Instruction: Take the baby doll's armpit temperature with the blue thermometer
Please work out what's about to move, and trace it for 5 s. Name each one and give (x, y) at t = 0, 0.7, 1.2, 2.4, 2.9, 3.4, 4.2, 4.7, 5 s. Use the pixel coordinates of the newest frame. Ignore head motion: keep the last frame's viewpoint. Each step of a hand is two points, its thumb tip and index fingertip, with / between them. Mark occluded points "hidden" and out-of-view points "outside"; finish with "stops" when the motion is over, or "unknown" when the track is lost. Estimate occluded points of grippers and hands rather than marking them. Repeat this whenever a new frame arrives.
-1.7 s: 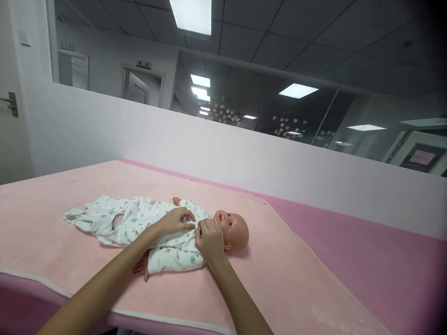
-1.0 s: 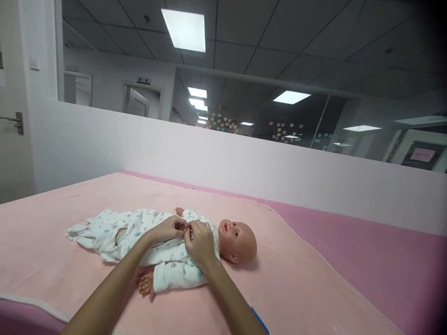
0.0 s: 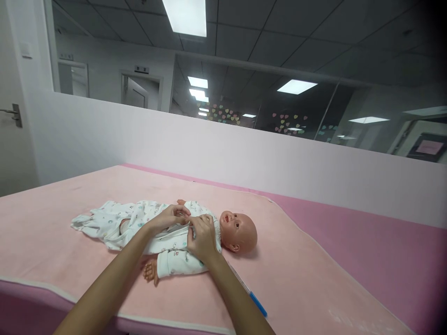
left hand: (189, 222)/(191, 217) (189, 220)/(191, 214) (189, 228)/(196, 215) (190, 223)/(192, 200) (190, 223)/(196, 207) (190, 227)/(197, 216) (188, 223)/(192, 212) (184, 224)/(182, 222) (173, 223)/(177, 221)
right hand: (192, 229)/(186, 223) (192, 224)/(186, 220) (192, 223)/(187, 220) (193, 225)/(186, 220) (192, 226)/(186, 222) (194, 225)/(188, 225) (191, 226)/(191, 226) (191, 228)/(187, 226) (172, 229)/(176, 223)

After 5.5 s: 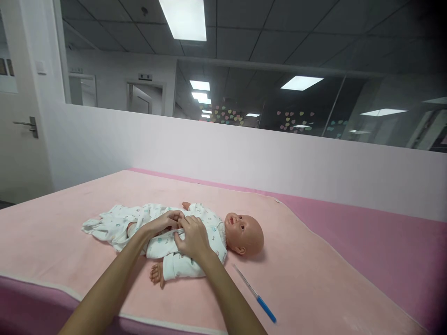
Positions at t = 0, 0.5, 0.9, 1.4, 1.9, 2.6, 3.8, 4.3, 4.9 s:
left hand: (176, 230)/(181, 224) (182, 222)/(184, 216) (182, 216)/(182, 218) (182, 216)/(183, 219) (180, 228)/(187, 222) (181, 226)/(187, 216) (180, 224)/(186, 211) stops
right hand: (178, 233)/(179, 229) (179, 226)/(179, 227) (184, 226)/(178, 228) (183, 225)/(178, 225) (183, 224)/(180, 225) (184, 224)/(179, 223) (187, 224)/(178, 223) (188, 227)/(179, 223) (187, 224)/(179, 218)

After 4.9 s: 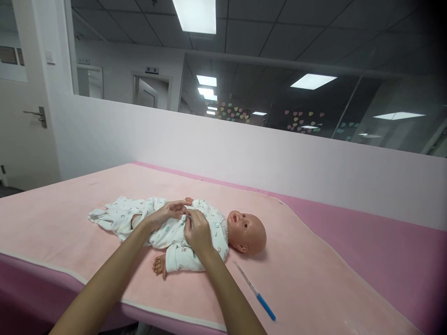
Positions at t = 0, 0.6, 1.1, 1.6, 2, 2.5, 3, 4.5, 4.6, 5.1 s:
blue and clear thermometer: (257, 294) (257, 294) (257, 294) (257, 294) (257, 294) (257, 294) (257, 295) (205, 220) (201, 218) (195, 214)
left hand: (182, 218)/(192, 203) (185, 215)/(193, 203) (185, 214)/(192, 203) (185, 212)/(192, 203) (180, 205)/(180, 203) (172, 199)/(173, 202) (178, 199)/(178, 199) (200, 222)/(203, 219) (197, 222)/(201, 220) (190, 220)/(193, 217)
right hand: (190, 219)/(183, 212) (187, 222)/(183, 211) (185, 221)/(182, 210) (184, 219)/(182, 213) (184, 221)/(182, 224) (192, 216)/(189, 220) (261, 303)/(265, 303) (220, 204)/(217, 217) (220, 200)/(218, 222) (198, 197)/(199, 211)

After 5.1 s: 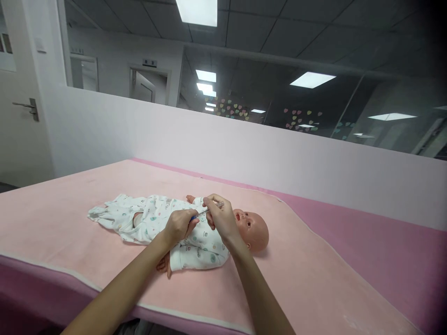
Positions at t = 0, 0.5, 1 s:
blue and clear thermometer: (200, 214) (229, 206) (211, 201)
left hand: (195, 220)/(198, 217) (186, 201)/(186, 194) (194, 205)/(195, 205)
right hand: (204, 196)/(205, 211) (260, 167)/(249, 196) (233, 176)/(229, 202)

